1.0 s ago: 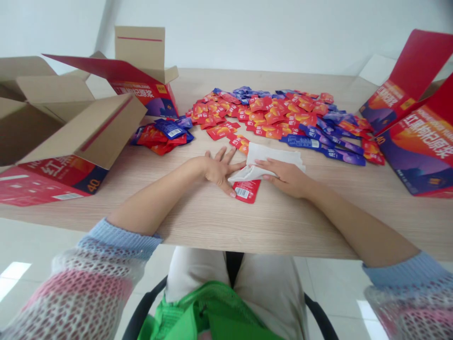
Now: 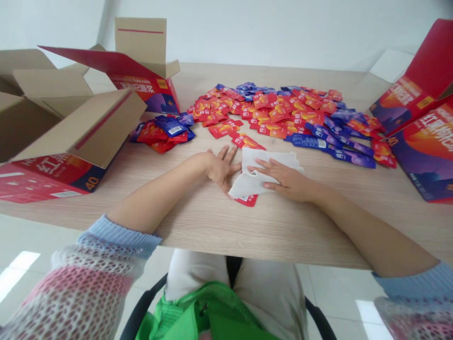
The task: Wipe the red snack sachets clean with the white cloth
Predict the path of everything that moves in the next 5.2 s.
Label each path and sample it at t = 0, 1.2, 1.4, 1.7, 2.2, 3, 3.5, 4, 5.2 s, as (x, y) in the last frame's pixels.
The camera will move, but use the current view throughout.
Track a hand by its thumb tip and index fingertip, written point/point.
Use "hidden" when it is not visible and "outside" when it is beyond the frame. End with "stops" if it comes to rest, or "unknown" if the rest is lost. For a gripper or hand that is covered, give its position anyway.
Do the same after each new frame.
white cloth: (263, 170) (273, 162) (282, 157) (262, 177) (273, 164) (287, 153) (313, 146) (280, 169) (292, 157)
red snack sachet: (247, 196) (246, 189) (246, 184) (244, 183) (245, 187) (255, 166) (248, 164) (250, 175) (256, 163)
left hand: (227, 202)/(247, 165) (231, 199)/(248, 163) (230, 199)/(247, 162) (230, 200)/(246, 165) (228, 200)/(247, 163) (255, 176)/(251, 157) (240, 160)/(249, 158) (250, 170)/(259, 161) (246, 161)/(259, 156)
right hand: (264, 187)/(250, 169) (272, 182)/(247, 171) (286, 171)/(263, 156) (280, 182)/(254, 177) (278, 176)/(253, 175) (291, 150)/(287, 143) (323, 139)/(317, 132) (263, 183)/(250, 162) (280, 165)/(273, 145)

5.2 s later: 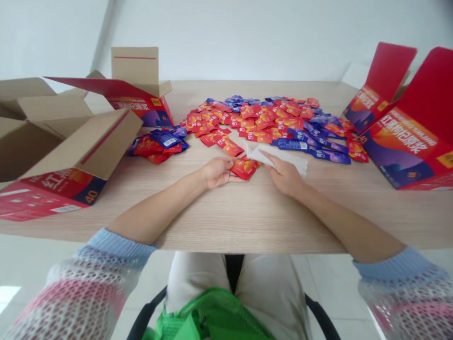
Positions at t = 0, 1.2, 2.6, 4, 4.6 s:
left hand: (236, 166)/(247, 160) (234, 169)/(246, 165) (239, 175)/(250, 169) (235, 172)/(247, 170) (241, 175)/(248, 170)
right hand: (266, 167)/(258, 150) (275, 165)/(264, 154) (290, 164)/(268, 147) (281, 157)/(272, 140) (261, 168)/(252, 157)

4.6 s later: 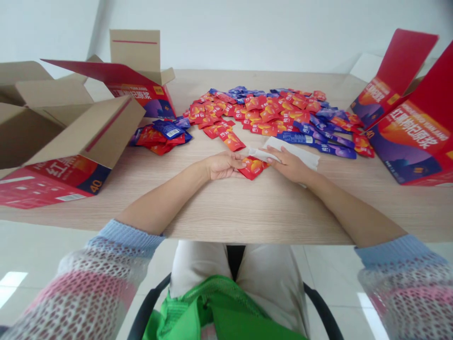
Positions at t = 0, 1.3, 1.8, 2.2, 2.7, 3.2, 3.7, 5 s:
white cloth: (283, 154) (270, 155) (261, 150) (250, 168) (271, 153) (284, 157) (273, 162) (282, 147)
red snack sachet: (252, 167) (245, 170) (245, 166) (242, 165) (240, 164) (248, 168) (244, 174) (249, 171)
left hand: (245, 167)/(253, 162) (242, 165)/(250, 158) (235, 167)/(246, 162) (232, 173)/(250, 162) (236, 163)/(245, 154) (238, 171)/(249, 162) (239, 174)/(251, 164) (243, 173)/(253, 165)
right hand: (266, 161)/(257, 149) (256, 168)/(244, 156) (269, 162)/(264, 142) (245, 191)/(230, 182) (264, 163)/(253, 151) (275, 151)/(270, 158) (251, 176)/(244, 160) (279, 150)/(273, 135)

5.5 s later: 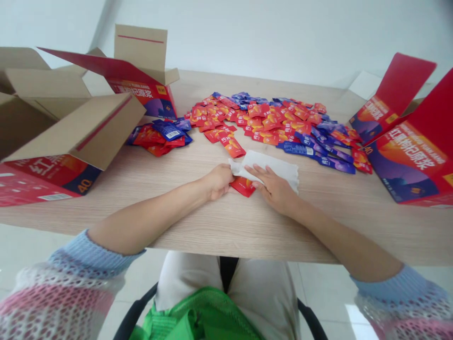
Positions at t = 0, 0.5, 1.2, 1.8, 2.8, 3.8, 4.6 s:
white cloth: (269, 171) (259, 172) (272, 166) (262, 178) (276, 168) (268, 173) (262, 180)
red snack sachet: (243, 185) (244, 189) (248, 186) hidden (248, 186) (250, 193) (234, 174)
right hand: (253, 184)/(244, 168) (262, 194)/(243, 183) (265, 181)/(252, 168) (262, 199)/(243, 189) (269, 184)/(255, 172) (256, 192)/(240, 181) (255, 205)/(238, 193)

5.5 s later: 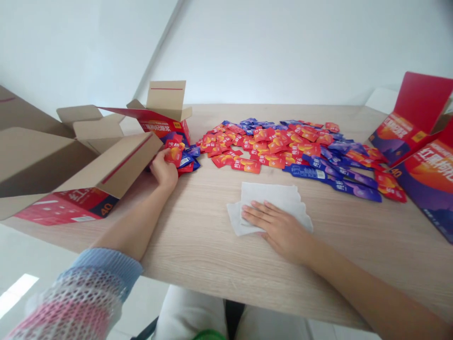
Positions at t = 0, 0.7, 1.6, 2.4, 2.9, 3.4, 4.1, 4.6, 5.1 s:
white cloth: (269, 205) (268, 205) (281, 180) (278, 191) (317, 177) (268, 202) (272, 193) (271, 193) (265, 200)
red snack sachet: (246, 165) (246, 165) (251, 171) (252, 202) (248, 194) (250, 201) (252, 213) (251, 216) (249, 222)
left hand: (185, 162)/(183, 150) (192, 163)/(194, 152) (246, 175)/(252, 164) (258, 201)/(259, 177) (248, 211)/(259, 172) (252, 218)/(243, 165) (245, 220)/(249, 169) (243, 225)/(251, 171) (243, 229)/(252, 175)
right hand: (262, 232)/(242, 217) (260, 230)/(242, 216) (300, 180)/(293, 172) (299, 190)/(289, 190) (346, 177)/(325, 172) (251, 224)/(239, 206) (257, 211)/(244, 199) (259, 208)/(245, 197) (256, 221)/(238, 211)

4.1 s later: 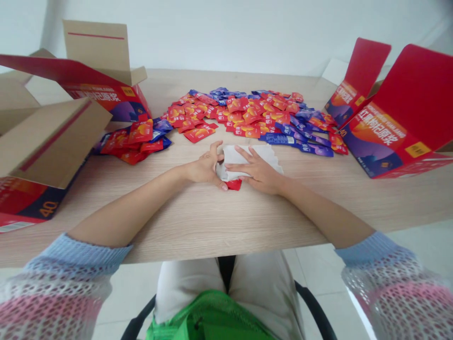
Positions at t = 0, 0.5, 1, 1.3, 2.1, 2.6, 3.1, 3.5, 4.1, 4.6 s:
white cloth: (251, 161) (250, 160) (246, 167) (243, 170) (265, 153) (250, 169) (239, 193) (301, 119) (250, 171) (296, 148)
red snack sachet: (234, 181) (235, 183) (233, 190) (234, 191) (229, 177) (232, 188) (231, 171) (231, 176) (230, 190) (230, 177)
left hand: (228, 189)/(226, 140) (227, 194)/(229, 141) (227, 198)/(230, 146) (227, 198)/(231, 145) (224, 198)/(236, 152) (228, 199)/(236, 153) (225, 196)/(235, 149) (229, 199)/(229, 143) (229, 200)/(220, 136) (225, 200)/(234, 151)
right hand: (239, 179)/(225, 170) (240, 176)/(226, 168) (239, 188)/(221, 182) (243, 179)/(237, 184) (273, 144)/(263, 147) (239, 186)/(232, 167) (245, 195)/(248, 201) (317, 117)/(307, 114) (238, 189)/(221, 180) (312, 123)/(303, 122)

